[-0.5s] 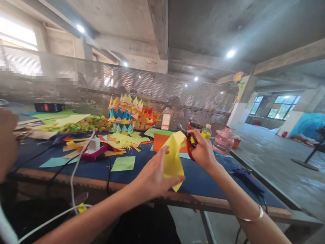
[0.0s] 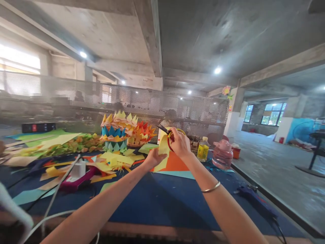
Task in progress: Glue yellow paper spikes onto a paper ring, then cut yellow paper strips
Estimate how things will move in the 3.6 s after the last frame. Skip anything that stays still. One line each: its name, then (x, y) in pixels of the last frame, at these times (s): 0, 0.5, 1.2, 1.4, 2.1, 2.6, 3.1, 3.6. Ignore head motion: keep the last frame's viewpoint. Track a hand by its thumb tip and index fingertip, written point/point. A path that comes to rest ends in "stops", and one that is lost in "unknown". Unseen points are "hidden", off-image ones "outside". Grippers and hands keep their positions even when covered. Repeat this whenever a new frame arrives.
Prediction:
yellow paper sheet: (163, 150) (162, 146) (142, 138) (142, 138) (148, 141) stops
red and yellow handled scissors: (169, 136) (169, 132) (173, 163) (170, 167) stops
right hand: (168, 136)/(169, 131) (171, 134)/(169, 128) (170, 150)/(165, 164) (168, 153)/(163, 169) (165, 153)/(161, 161) stops

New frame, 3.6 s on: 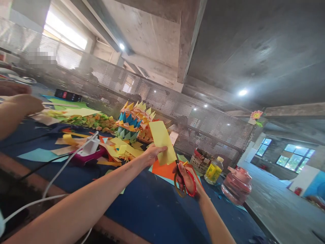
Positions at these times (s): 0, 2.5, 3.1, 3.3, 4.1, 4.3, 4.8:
yellow paper sheet: (162, 142) (178, 218) (175, 220) (175, 222) stops
red and yellow handled scissors: (182, 177) hidden hidden outside outside outside outside
left hand: (167, 144)/(168, 145) outside/(185, 232) outside/(183, 233) outside/(181, 236) outside/(180, 235) outside/(180, 235) outside/(182, 236)

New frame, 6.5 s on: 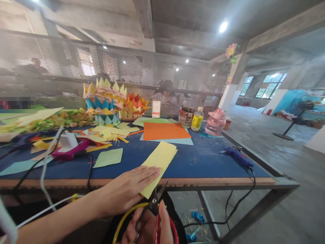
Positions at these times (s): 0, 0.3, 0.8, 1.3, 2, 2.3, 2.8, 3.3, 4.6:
yellow paper sheet: (156, 167) (156, 168) (156, 167) (157, 167) (156, 168) (153, 173) (147, 178) (148, 178) hidden
red and yellow handled scissors: (158, 209) (152, 212) (157, 212) (158, 207) (164, 203) (161, 213) (160, 215) (159, 210) (162, 199)
left hand: (144, 192)/(163, 176) (146, 185)/(164, 170) (145, 182)/(163, 170) (146, 183)/(163, 171) (145, 184)/(164, 171) (142, 195)/(163, 178) (159, 164)/(162, 168) (165, 167)/(172, 155) unknown

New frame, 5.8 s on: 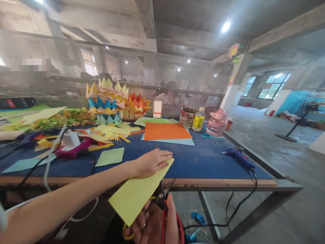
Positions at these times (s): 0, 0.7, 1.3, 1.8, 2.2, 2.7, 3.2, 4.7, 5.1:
yellow paper sheet: (142, 187) (140, 186) (141, 187) (140, 188) (138, 188) (132, 196) (132, 197) (129, 199) (127, 201)
red and yellow handled scissors: (159, 210) (156, 204) (162, 198) (164, 198) (162, 199) (157, 204) (162, 201) (165, 199) (160, 203)
left hand: (169, 163)/(174, 157) (164, 172)/(171, 161) (164, 172)/(171, 161) (163, 172)/(172, 161) (163, 171)/(171, 161) (159, 181)/(169, 167) stops
right hand: (169, 191)/(145, 206) (165, 189)/(144, 205) (174, 182)/(150, 195) (176, 182)/(153, 194) (171, 181)/(150, 195) (167, 186)/(143, 201) (174, 185)/(152, 197) (174, 184)/(153, 194) (169, 187)/(148, 199)

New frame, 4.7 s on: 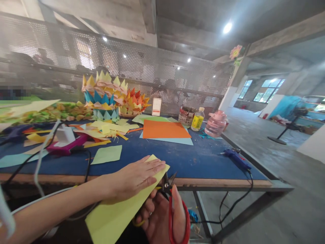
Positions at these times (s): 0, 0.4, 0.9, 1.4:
yellow paper sheet: (128, 199) (125, 201) (122, 205) hidden
red and yellow handled scissors: (165, 199) (159, 203) (160, 201) (161, 200)
right hand: (173, 184)/(153, 194) (168, 187)/(147, 199) (172, 185)/(149, 198) (172, 183)/(150, 196)

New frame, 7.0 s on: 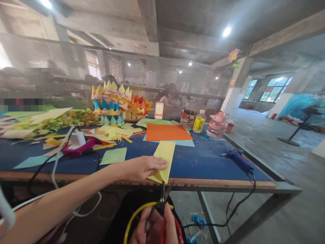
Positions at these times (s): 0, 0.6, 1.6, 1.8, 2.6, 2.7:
red and yellow handled scissors: hidden (162, 212) (167, 209) (167, 205) (172, 198) (171, 195)
left hand: (160, 172)/(171, 168) (166, 167)/(167, 167) (168, 171)/(170, 159) stops

